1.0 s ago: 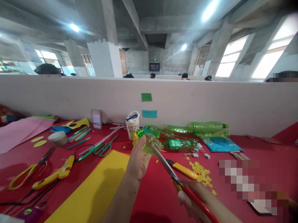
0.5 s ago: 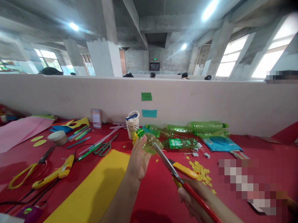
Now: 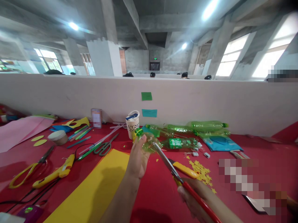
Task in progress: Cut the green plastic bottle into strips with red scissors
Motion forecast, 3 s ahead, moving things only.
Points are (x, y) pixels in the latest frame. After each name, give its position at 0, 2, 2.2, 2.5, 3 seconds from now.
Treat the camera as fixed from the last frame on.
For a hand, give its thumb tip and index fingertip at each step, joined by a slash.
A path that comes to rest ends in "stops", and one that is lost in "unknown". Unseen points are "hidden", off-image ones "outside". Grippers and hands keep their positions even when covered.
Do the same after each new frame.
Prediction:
red-handled scissors: (179, 179) (173, 181) (172, 182) (172, 181) (174, 180)
right hand: (172, 186)/(186, 200) (174, 190)/(176, 202) (173, 190)/(173, 199) (171, 189)/(178, 206) (170, 188)/(182, 202)

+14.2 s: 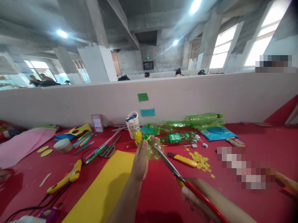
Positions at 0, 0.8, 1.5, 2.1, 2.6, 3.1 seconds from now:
cut green plastic bottle top: (153, 147) (152, 147) (151, 147) (144, 144) (148, 145) (147, 145)
red-handled scissors: (180, 178) (183, 173) (184, 172) (180, 179) (180, 178) (179, 181)
left hand: (145, 140)/(150, 135) (150, 147)/(150, 135) (150, 145)/(148, 135) (140, 140)/(143, 136) (145, 142)/(148, 139) (144, 142)/(145, 135)
right hand: (180, 185)/(191, 201) (181, 178)/(191, 193) (182, 176)/(191, 192) (181, 192)/(187, 200) (181, 188)/(189, 200) (173, 188)/(189, 201)

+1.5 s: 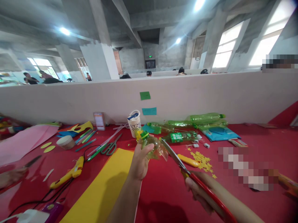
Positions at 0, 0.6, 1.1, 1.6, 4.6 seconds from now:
cut green plastic bottle top: (153, 146) (146, 142) (150, 144) (149, 144) (154, 148)
red-handled scissors: (186, 172) (182, 178) (182, 178) (181, 180) (179, 178)
left hand: (153, 144)/(150, 133) (142, 138)/(145, 135) (148, 140)/(150, 137) (146, 141)/(147, 134) (150, 142)/(153, 136)
right hand: (184, 176)/(193, 191) (184, 191)/(189, 199) (183, 187)/(190, 200) (175, 187)/(191, 200) (178, 183)/(185, 199)

